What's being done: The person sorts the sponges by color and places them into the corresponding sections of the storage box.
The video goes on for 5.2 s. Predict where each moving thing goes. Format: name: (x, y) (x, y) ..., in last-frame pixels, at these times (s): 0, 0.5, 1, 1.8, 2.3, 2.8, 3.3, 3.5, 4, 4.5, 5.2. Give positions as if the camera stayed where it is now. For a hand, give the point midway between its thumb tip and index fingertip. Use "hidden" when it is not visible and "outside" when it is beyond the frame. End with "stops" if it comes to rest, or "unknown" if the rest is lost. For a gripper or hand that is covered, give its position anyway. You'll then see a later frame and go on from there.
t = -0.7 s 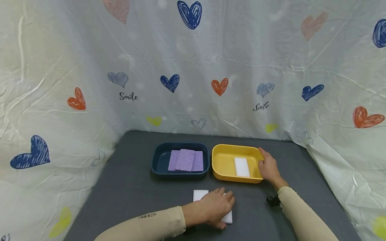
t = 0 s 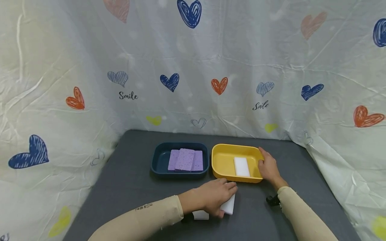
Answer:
white rectangular sponge: (228, 204) (226, 171) (229, 159) stops
white rectangular sponge: (201, 214) (201, 214) (201, 214) (201, 214) (201, 214) (201, 214) (201, 214) (201, 214) (201, 214) (211, 206) (225, 195)
left hand: (219, 200) (217, 166) (218, 156) (218, 162) (220, 160) (226, 166) (225, 194) (220, 206) (202, 207) (195, 202) (203, 197)

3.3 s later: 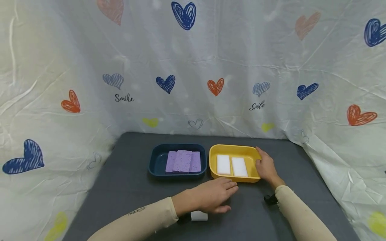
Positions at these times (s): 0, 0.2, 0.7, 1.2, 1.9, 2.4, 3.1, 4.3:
white rectangular sponge: (199, 215) (199, 215) (199, 215) (204, 213) (218, 203) (234, 180) (236, 163) (242, 164)
left hand: (222, 196) (217, 208) (200, 209) (193, 204) (201, 199) (216, 178) (220, 160) (223, 162)

